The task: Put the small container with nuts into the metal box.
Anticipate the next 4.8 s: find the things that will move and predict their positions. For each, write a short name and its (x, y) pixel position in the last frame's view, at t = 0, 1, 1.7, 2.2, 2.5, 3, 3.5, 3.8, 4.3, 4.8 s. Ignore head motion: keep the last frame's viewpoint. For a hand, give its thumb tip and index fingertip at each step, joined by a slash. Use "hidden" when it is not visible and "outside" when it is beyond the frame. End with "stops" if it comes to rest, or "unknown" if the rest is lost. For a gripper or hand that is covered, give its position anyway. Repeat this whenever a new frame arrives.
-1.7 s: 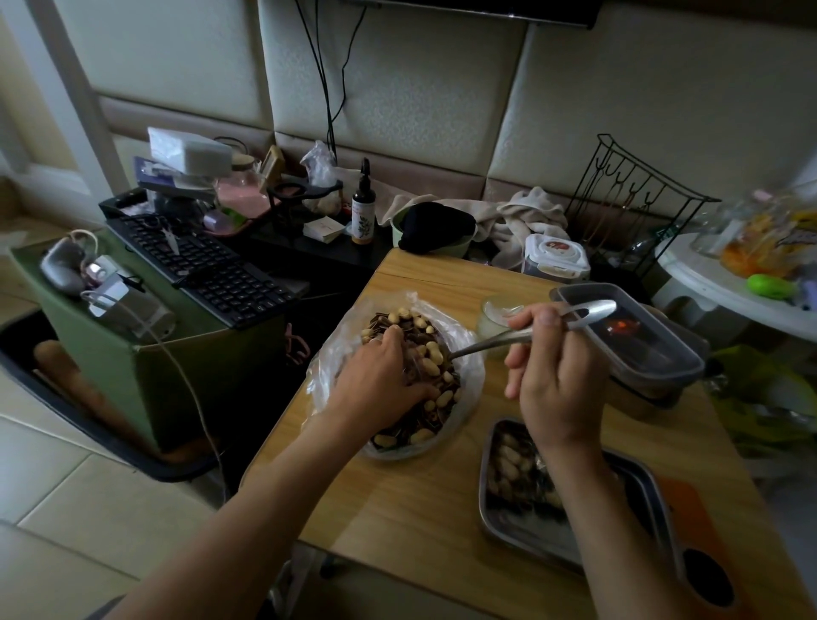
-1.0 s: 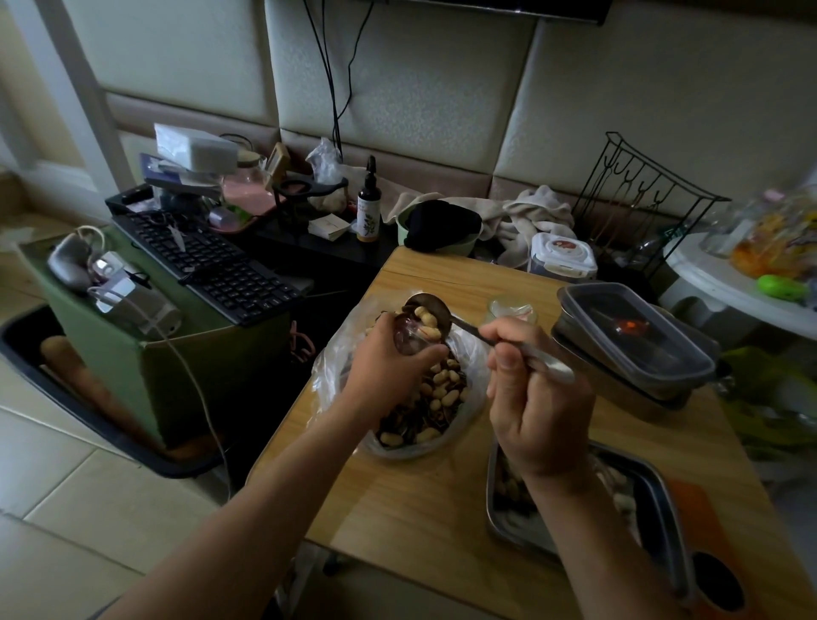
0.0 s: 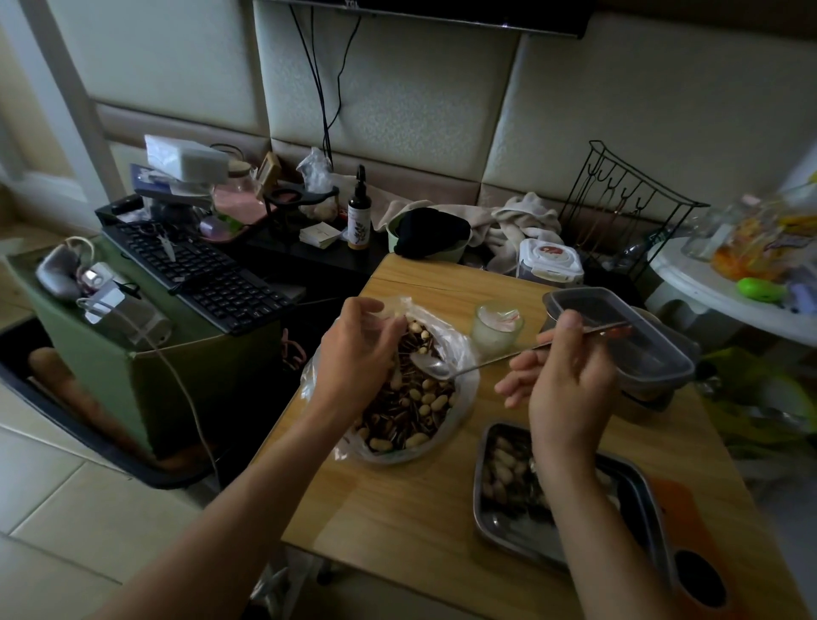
metal spoon: (511, 354) (516, 363) (487, 360) (527, 351) (528, 346) (493, 349) (477, 339) (481, 339) (488, 360) (477, 354)
small clear zip bag with nuts: (380, 332) (383, 352) (387, 356) (397, 355) (406, 361) (416, 359) (409, 343) (405, 345) (362, 345) (367, 354)
left hand: (401, 315)/(380, 302) (394, 366)/(378, 349) (397, 365)/(379, 347) (404, 365)/(387, 353) (420, 370)/(403, 354) (445, 377)/(414, 346) (440, 352)/(413, 337) (436, 352)/(408, 339) (381, 330)/(370, 330) (381, 341)/(372, 340)
right hand: (576, 318)/(540, 340) (543, 335)/(525, 353) (497, 341)/(488, 351) (583, 325)/(549, 337) (581, 315)/(545, 330) (521, 329)/(499, 340) (504, 337)/(488, 334) (514, 332)/(493, 332) (530, 318)/(505, 348) (522, 318)/(504, 335)

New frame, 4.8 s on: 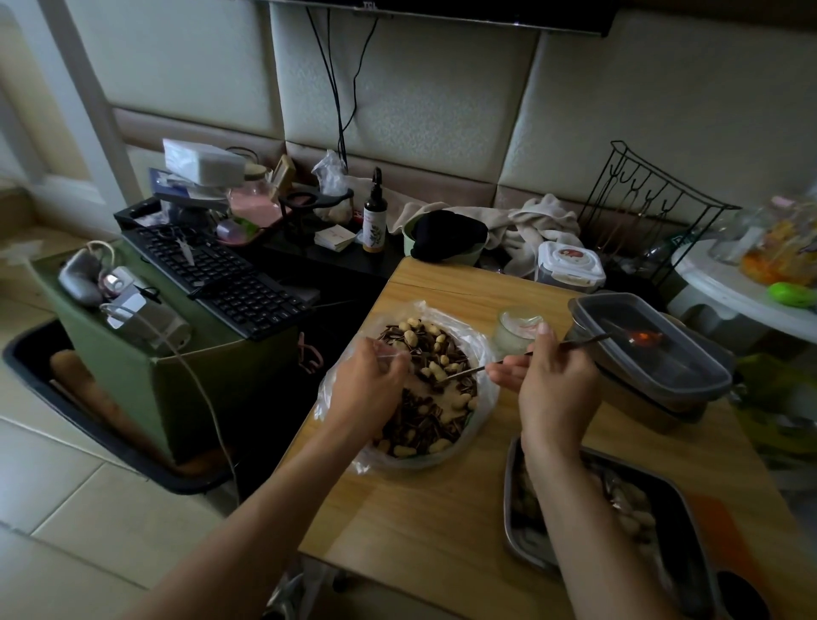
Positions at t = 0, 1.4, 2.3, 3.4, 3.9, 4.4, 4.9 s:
metal spoon: (504, 363) (530, 352) (556, 356) (543, 376) (519, 400) (594, 428) (594, 428)
small clear zip bag with nuts: (389, 362) (430, 363) (427, 359) (414, 352) (435, 361) (432, 365) (441, 370)
left hand: (404, 348)/(394, 346) (456, 376)/(420, 348) (452, 371)/(417, 340) (432, 347)/(415, 333) (464, 378)/(435, 330) (448, 393)/(429, 323) (463, 377)/(461, 360)
right hand: (552, 327)/(532, 344) (551, 339)/(535, 339) (612, 331)/(576, 342) (589, 343)/(556, 363) (494, 379)/(482, 410) (445, 383)/(440, 375) (471, 358)/(460, 350)

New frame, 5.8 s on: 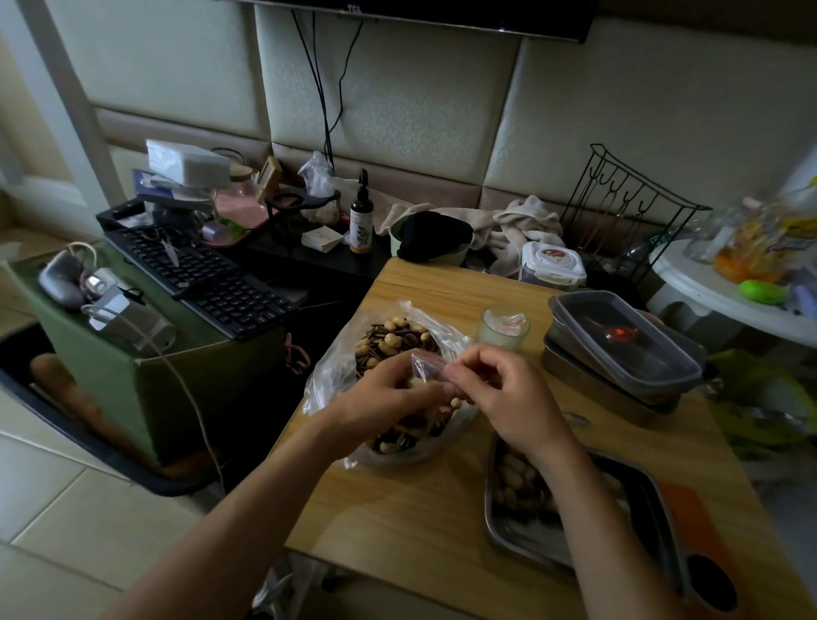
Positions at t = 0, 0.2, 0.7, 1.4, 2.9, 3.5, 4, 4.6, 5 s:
left hand: (452, 386)/(453, 374) (449, 378)/(453, 375) (446, 361)/(452, 363) (454, 385)/(449, 360) (438, 349)/(443, 354) (441, 353)/(447, 360) (439, 352)/(446, 361) (444, 356)/(448, 363) (445, 358)/(447, 365)
right hand: (448, 365)/(448, 378) (451, 366)/(454, 377) (457, 353)/(458, 363) (452, 357)/(453, 366) (460, 355)/(458, 363) (462, 357)/(463, 368) (455, 354)/(455, 369) stops

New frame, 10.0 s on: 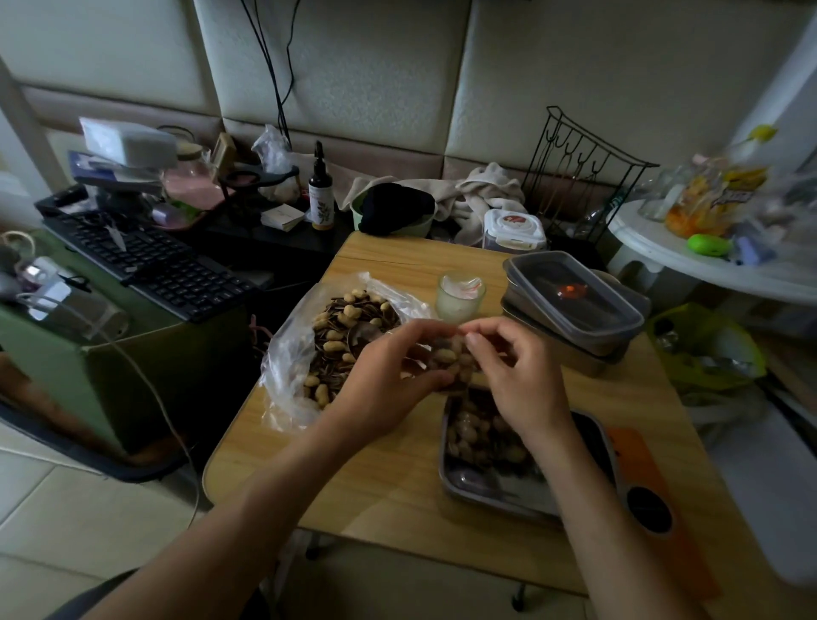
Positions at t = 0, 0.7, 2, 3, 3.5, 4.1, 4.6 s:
small clear zip bag with nuts: (454, 362) (494, 447) (484, 457) (471, 465) stops
empty small clear zip bag: hidden hidden hidden hidden (463, 290) (444, 285) (415, 325)
left hand: (448, 375)/(453, 329) (460, 421)/(476, 410) (455, 410)/(462, 413) (326, 326)/(332, 317) (316, 338)/(328, 323) (350, 327)/(354, 318) (398, 313)/(399, 320)
right hand: (474, 333)/(463, 331) (510, 456)/(500, 451) (492, 468)/(504, 495) (444, 312)/(436, 276) (461, 308)/(452, 283) (462, 283)/(445, 271) (441, 324)/(420, 323)

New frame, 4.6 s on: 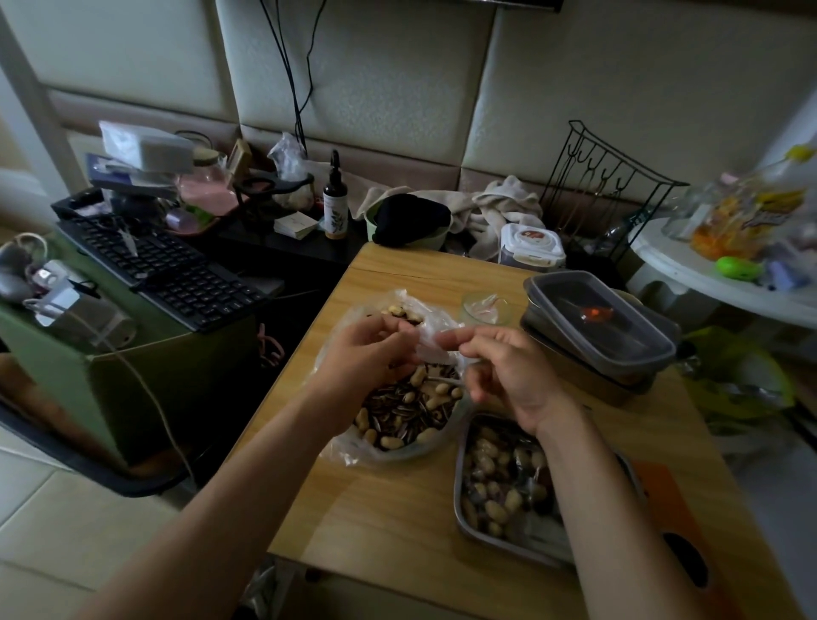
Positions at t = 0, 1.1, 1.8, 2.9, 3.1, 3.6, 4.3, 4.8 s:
empty small clear zip bag: (431, 346) (428, 360) (427, 357) (404, 368) (404, 366) (404, 369) (420, 369) (418, 370)
left hand: (415, 334)/(415, 340) (406, 361)/(401, 350) (405, 354)/(402, 351) (407, 343)/(399, 354) (409, 342)/(395, 354) (402, 344)/(396, 351) (438, 378)/(430, 330) (444, 385)/(422, 340)
right hand: (459, 347)/(437, 345) (413, 351)/(428, 339) (446, 328)/(453, 349) (402, 361)/(394, 350) (399, 365)/(396, 352) (397, 359)/(400, 352) (418, 352)/(404, 357) (427, 357)/(424, 355)

